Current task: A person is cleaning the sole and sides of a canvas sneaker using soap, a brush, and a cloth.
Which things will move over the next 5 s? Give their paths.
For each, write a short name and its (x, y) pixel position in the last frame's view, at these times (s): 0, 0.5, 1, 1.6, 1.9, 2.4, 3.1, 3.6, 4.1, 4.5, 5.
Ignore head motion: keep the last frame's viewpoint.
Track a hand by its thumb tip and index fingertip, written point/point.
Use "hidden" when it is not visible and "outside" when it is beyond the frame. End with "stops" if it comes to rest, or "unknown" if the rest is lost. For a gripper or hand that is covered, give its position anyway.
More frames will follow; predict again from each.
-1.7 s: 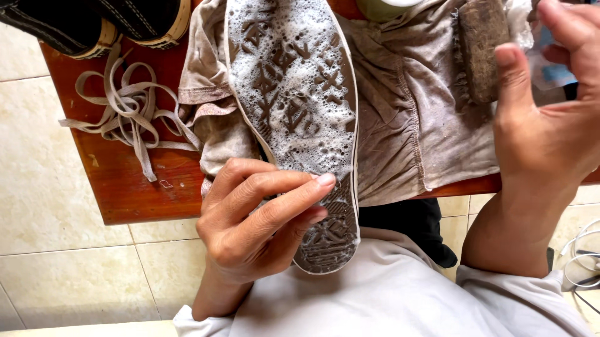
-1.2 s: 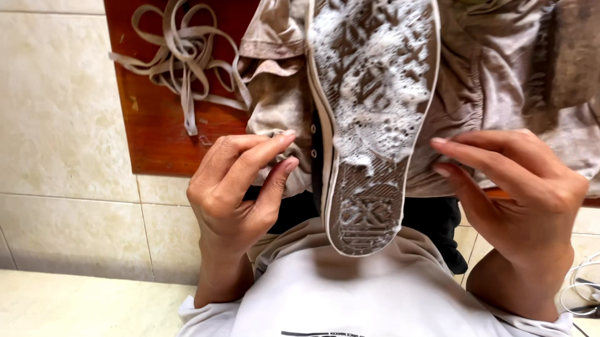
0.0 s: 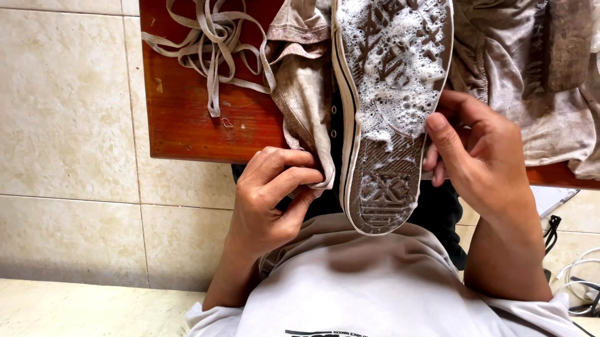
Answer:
black canvas sneaker with soapy brown sole: (389, 94) (385, 94) (407, 83) (420, 87) (409, 92) (416, 36) stops
stained beige cloth: (314, 98) (307, 98) (313, 98) (314, 106) (316, 107) (319, 100) (594, 107) stops
crumpled white tissue: outside outside outside outside outside outside outside outside outside outside (591, 0)
left hand: (317, 178)/(319, 181) (318, 177)/(323, 180) (315, 185)/(312, 186) (280, 200)/(285, 187) (313, 205)/(322, 174) (362, 236)/(352, 162) (386, 161)/(361, 133) (559, 53)/outside (504, 57)/(538, 73) outside (560, 105)/(542, 111)
right hand: (427, 123)/(425, 105) (422, 100)/(432, 88) (454, 71)/(449, 65) (468, 72)/(459, 71) (454, 118)/(464, 67) (480, 132)/(495, 121) (511, 68)/(571, 35) (557, 39)/outside outside (598, 2)/outside outside

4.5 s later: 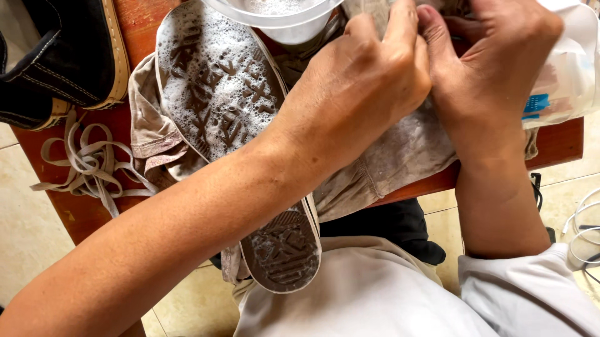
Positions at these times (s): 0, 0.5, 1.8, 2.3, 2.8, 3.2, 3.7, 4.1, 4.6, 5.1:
stained beige cloth: (398, 154) (398, 154) (382, 171) (376, 168) (387, 160) (399, 152) (415, 146) (374, 162) (375, 133) (397, 130)
crumpled white tissue: (421, 7) (402, 15) hidden hidden hidden hidden hidden hidden hidden hidden
left hand: (376, 34)/(403, 36) (425, 114)/(409, 125) (392, 38)/(416, 65) (375, 16)/(416, 59) (396, 15)/(419, 40) (404, 27)/(422, 42) (340, 74)/(375, 64) (313, 136)/(329, 135) (197, 245)/(181, 237) (182, 240)/(157, 228)
right hand: (416, 9)/(447, 39) (473, 110)/(471, 78) (428, 149)/(409, 121) (428, 163)/(404, 155) (455, 99)/(436, 74) (461, 83)/(475, 47) (451, 146)/(454, 120) (442, 193)/(425, 166) (422, 154)/(444, 143) (470, 150)/(502, 143)

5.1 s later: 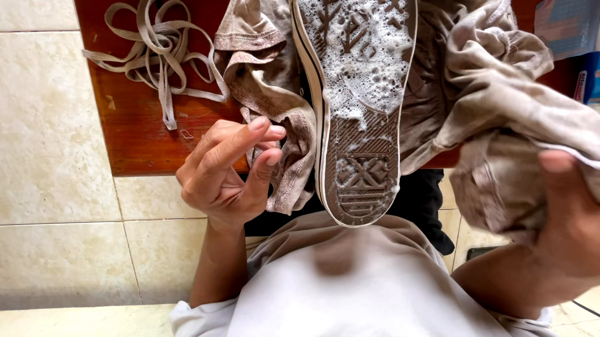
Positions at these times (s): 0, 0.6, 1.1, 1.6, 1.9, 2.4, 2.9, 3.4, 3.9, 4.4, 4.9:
stained beige cloth: (487, 103) (458, 107) (434, 94) (446, 101) (436, 101) (435, 96) (436, 99) (437, 102) (445, 80) (435, 89) (431, 101)
left hand: (273, 151)/(259, 127) (270, 142)/(249, 112) (279, 138)/(268, 112) (282, 141)/(271, 114) (288, 148)/(278, 116) (336, 221)/(320, 156) (337, 216)/(334, 168) (347, 229)/(328, 172) (347, 232)/(318, 166) (346, 231)/(315, 160) (336, 221)/(320, 157)
right hand: (541, 141)/(580, 137) (484, 214)/(523, 168) (399, 209)/(387, 188) (426, 172)/(470, 168) (386, 197)/(387, 189) (372, 210)/(355, 186) (372, 228)/(353, 203) (394, 201)/(403, 180) (350, 127)/(355, 127) (332, 176)/(332, 159) (351, 214)/(338, 199)

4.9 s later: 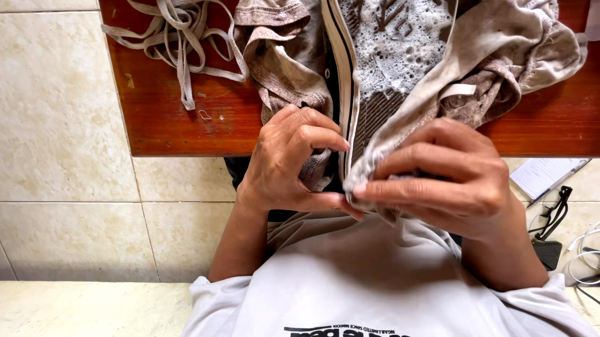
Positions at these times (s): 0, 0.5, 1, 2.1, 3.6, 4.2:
stained beige cloth: (469, 84) (474, 81) (478, 81) (488, 50) (469, 63) (464, 70)
left hand: (356, 210)/(342, 143) (357, 213)/(336, 140) (361, 219)/(337, 141) (361, 219)/(357, 154) stops
right hand: (373, 203)/(361, 188) (386, 225)/(374, 204) (385, 224)/(383, 211) (403, 109)/(425, 97) (446, 72)/(468, 48) (427, 65)/(450, 49)

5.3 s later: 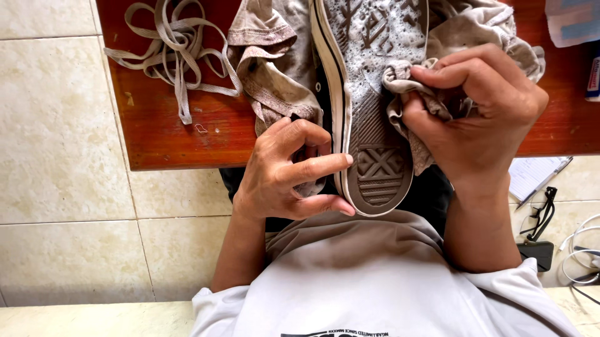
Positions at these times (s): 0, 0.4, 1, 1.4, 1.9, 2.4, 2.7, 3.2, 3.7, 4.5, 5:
black canvas sneaker with soapy brown sole: (371, 80) (370, 77) (372, 76) (370, 76) (370, 77) (378, 67) (373, 67) (371, 64) (370, 64) (369, 58) (369, 49)
stained beige cloth: (450, 51) (452, 52) (454, 50) (447, 46) (435, 73) (435, 64) (446, 55) (453, 39) (440, 44) (446, 29) outside
left hand: (355, 212)/(347, 161) (353, 212)/(346, 163) (351, 211)/(345, 162) (353, 210)/(343, 164) (352, 191)/(341, 146) (368, 153)/(333, 64) (367, 146)/(332, 57) (360, 135)/(334, 61) (359, 136)/(331, 62) (359, 141)/(327, 59) (362, 150)/(318, 50)
right hand: (416, 83)/(421, 75) (383, 100)/(390, 98) (357, 109)/(367, 101) (379, 102)/(396, 91) (406, 61)/(428, 55) (418, 44)/(431, 34) (395, 123)/(392, 114) (439, 81)/(471, 62) (433, 29)/(448, 26) (365, 103)/(341, 101) (383, 54)/(367, 49)

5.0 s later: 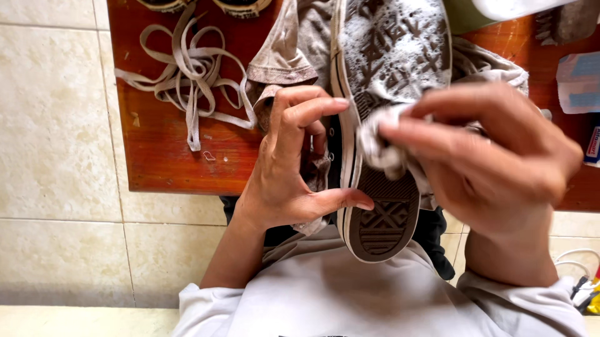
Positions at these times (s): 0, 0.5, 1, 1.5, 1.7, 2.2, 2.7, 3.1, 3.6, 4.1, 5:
black canvas sneaker with soapy brown sole: (386, 101) (381, 112) (376, 109) (379, 114) (379, 114) (380, 105) (392, 94) stops
stained beige cloth: (464, 75) (492, 102) (461, 92) (440, 131) (469, 94) (469, 93) (429, 125) (413, 125) (428, 117) (438, 112) (422, 126)
left hand: (371, 205)/(339, 105) (367, 236)/(339, 115) (300, 172)/(312, 97) (301, 170)/(316, 100) (301, 169)/(314, 101) (308, 163)/(318, 107) (357, 167)/(376, 160) (309, 140)/(313, 124) (305, 77)/(315, 54) (367, 69)/(343, 26) (360, 149)/(377, 125)
right hand: (407, 126)/(392, 119) (348, 122)/(344, 112) (348, 158)/(337, 154) (347, 229)/(328, 223) (343, 132)/(334, 135) (345, 147)/(338, 140) (379, 185)/(401, 174) (399, 207)/(401, 185) (421, 184)/(417, 170) (411, 172)/(405, 166) (408, 167)/(407, 176)

